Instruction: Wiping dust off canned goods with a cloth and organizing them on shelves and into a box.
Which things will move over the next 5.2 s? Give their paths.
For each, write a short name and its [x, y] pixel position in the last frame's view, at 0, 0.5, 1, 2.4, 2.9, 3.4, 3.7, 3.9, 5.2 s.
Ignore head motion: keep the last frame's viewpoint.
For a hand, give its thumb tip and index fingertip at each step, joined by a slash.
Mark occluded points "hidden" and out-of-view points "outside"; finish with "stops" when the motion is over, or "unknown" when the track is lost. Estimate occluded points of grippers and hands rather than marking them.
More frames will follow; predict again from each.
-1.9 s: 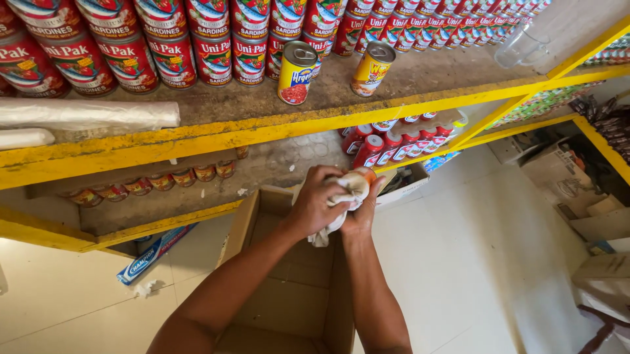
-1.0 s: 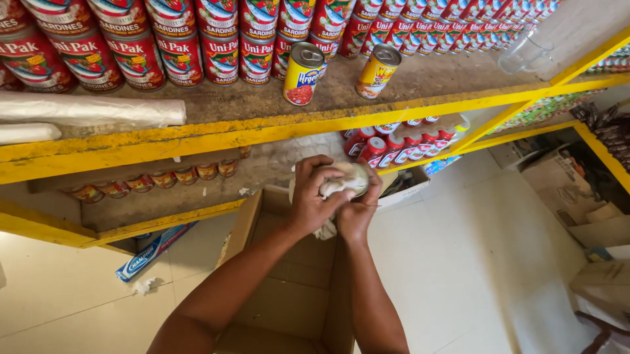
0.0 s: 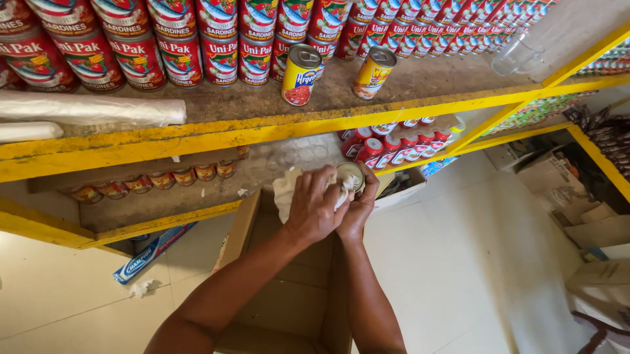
white cloth: [300, 189] [315, 184] [331, 188] [313, 184] [317, 183] [312, 193] [305, 188] [297, 195] [308, 191]
left hand: [354, 193]/[342, 183] [360, 195]/[351, 171] [360, 205]/[358, 184] [345, 195]/[339, 168] [350, 196]/[345, 170] [352, 203]/[345, 184] [351, 193]/[333, 170] [350, 197]/[337, 181] [352, 201]/[346, 187]
right hand: [340, 182]/[365, 168] [350, 179]/[360, 167] [350, 181]/[363, 166] [347, 179]/[352, 167] stops

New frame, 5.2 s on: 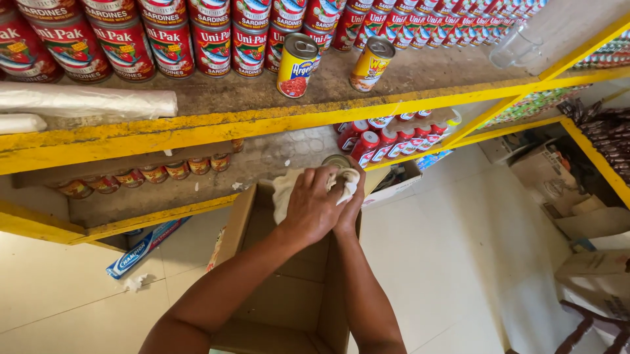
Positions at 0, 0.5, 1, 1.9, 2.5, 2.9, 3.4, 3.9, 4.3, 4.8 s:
yellow-orange food can: [339, 168] [337, 170] [342, 169] [351, 169] stops
white cloth: [305, 187] [291, 190] [311, 177] [319, 189] [294, 191] [301, 187] [303, 184] [306, 183] [307, 185] [307, 189]
left hand: [350, 197]/[344, 183] [348, 190]/[332, 181] [345, 186]/[341, 167] [321, 172]/[328, 163] [336, 188]/[336, 172] [331, 188]/[341, 170] [329, 189]/[337, 168] [329, 189]/[336, 166] [331, 193]/[339, 171] [331, 196]/[336, 172]
right hand: [341, 176]/[348, 160] [353, 172]/[347, 161] [353, 173]/[345, 163] [367, 169]/[347, 164] stops

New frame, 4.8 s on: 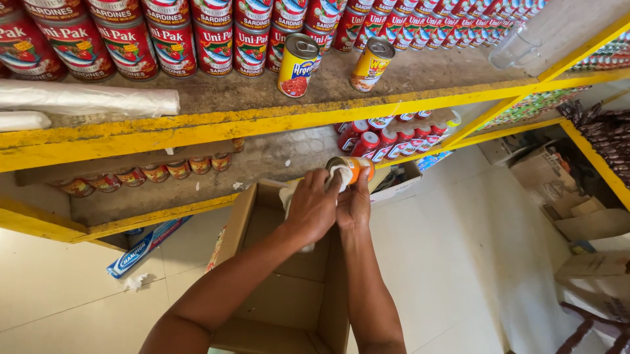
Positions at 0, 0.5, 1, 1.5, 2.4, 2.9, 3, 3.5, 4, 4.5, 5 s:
yellow-orange food can: [353, 170] [352, 172] [354, 174] [357, 181] [344, 187] [345, 183] [343, 185] [342, 187] [348, 184] stops
white cloth: [309, 191] [309, 192] [313, 195] [319, 204] [293, 188] [292, 189] [291, 188] [288, 190] [294, 192] [291, 189] [297, 192]
left hand: [332, 198]/[338, 174] [331, 198]/[338, 175] [331, 201]/[338, 177] [335, 200]/[345, 182] [331, 195]/[348, 177] [335, 197]/[348, 178] [329, 194]/[341, 172] [327, 196]/[338, 174] [331, 198]/[345, 178] [329, 194]/[342, 172] [330, 200]/[349, 186]

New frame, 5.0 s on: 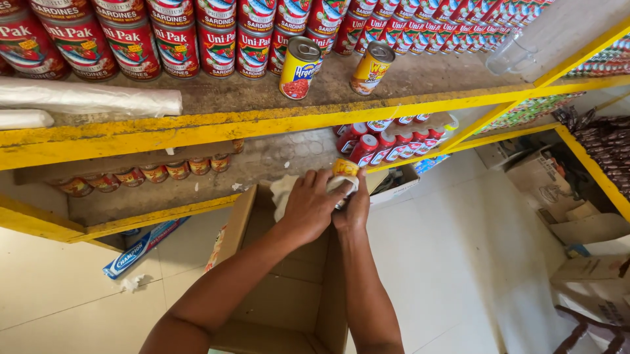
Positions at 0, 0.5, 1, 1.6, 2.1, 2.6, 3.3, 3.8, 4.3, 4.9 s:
yellow-orange food can: [344, 182] [347, 185] [340, 185] [347, 183] [344, 176] [355, 186] [359, 191] [353, 188] [337, 194] [346, 182]
white cloth: [297, 192] [294, 191] [291, 185] [288, 192] [289, 194] [322, 203] [316, 196] [317, 180] [309, 210] [294, 188]
left hand: [330, 200]/[349, 186] [328, 200]/[350, 188] [326, 191]/[342, 174] [330, 198]/[342, 181] [332, 198]/[346, 178] [341, 194]/[342, 168] [334, 172]/[340, 161] [336, 178]/[341, 171] [326, 165]/[335, 159] [341, 191]/[350, 186]
right hand: [368, 168]/[344, 167] [373, 173]/[347, 167] [364, 170]/[342, 165] [380, 175]/[349, 166] [373, 172]/[347, 162] [388, 176]/[360, 166] [396, 180]/[363, 164] [393, 179]/[364, 167] [346, 188]/[342, 173] [321, 190]/[352, 169]

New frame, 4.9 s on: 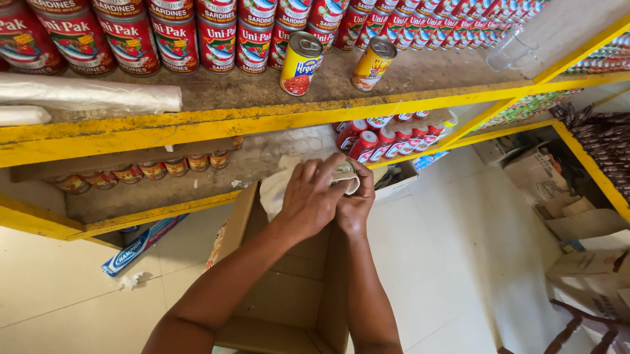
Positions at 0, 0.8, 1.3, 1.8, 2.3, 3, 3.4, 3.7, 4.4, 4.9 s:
yellow-orange food can: [345, 178] [346, 173] [342, 174] [340, 165] [338, 172] [336, 169] [345, 168] [338, 172] [342, 166] [340, 172]
white cloth: [293, 184] [285, 197] [284, 191] [314, 178] [308, 200] [303, 205] [310, 191] [305, 195] [308, 203] [307, 212]
left hand: [340, 186]/[349, 181] [336, 190]/[340, 186] [329, 186]/[335, 185] [350, 186]/[336, 146] [329, 166]/[332, 147] [324, 157]/[323, 150] [334, 172]/[338, 162] [330, 164]/[328, 159] [335, 173]/[332, 169] [327, 166]/[324, 160]
right hand: [321, 186]/[351, 164] [331, 178]/[361, 164] [331, 177]/[355, 163] [366, 176]/[354, 163] [349, 175]/[349, 168] [357, 170]/[344, 163] [353, 174]/[352, 163] [349, 178]/[349, 163] [356, 174]/[350, 164] [355, 174]/[349, 164]

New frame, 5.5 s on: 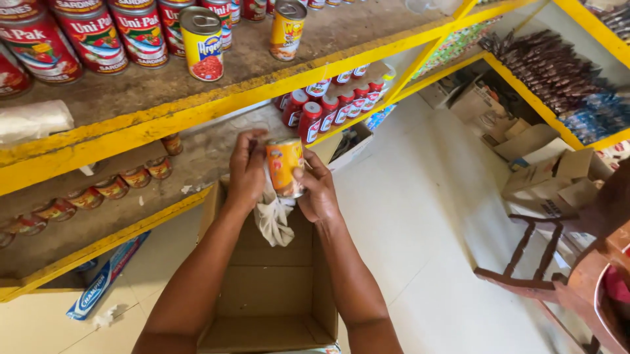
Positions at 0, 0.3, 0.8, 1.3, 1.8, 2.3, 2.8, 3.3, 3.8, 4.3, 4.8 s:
yellow-orange food can: [285, 168] [282, 164] [269, 93] [270, 37] [262, 44] stops
white cloth: [273, 211] [256, 211] [240, 169] [248, 107] [269, 164] [300, 133] [319, 177] [303, 136] [285, 130] [296, 145] [277, 149]
left hand: [261, 143]/[263, 131] [292, 170]/[277, 151] [289, 121]/[261, 73] [274, 51]/[248, 12] [344, 169]/[340, 136] [307, 145]/[293, 133] [335, 195]/[330, 159] [292, 131]/[290, 125] [278, 115]/[265, 117] [299, 149]/[295, 133] [279, 148]/[264, 138]
right hand: [296, 167]/[297, 148] [281, 176]/[302, 144] [306, 160]/[307, 147] [289, 165]/[299, 151] [322, 146]/[296, 138] [327, 153]/[297, 149] [332, 154]/[305, 147] [340, 156]/[295, 145] [347, 155]/[304, 135] [349, 158]/[292, 143] [313, 152]/[291, 157]

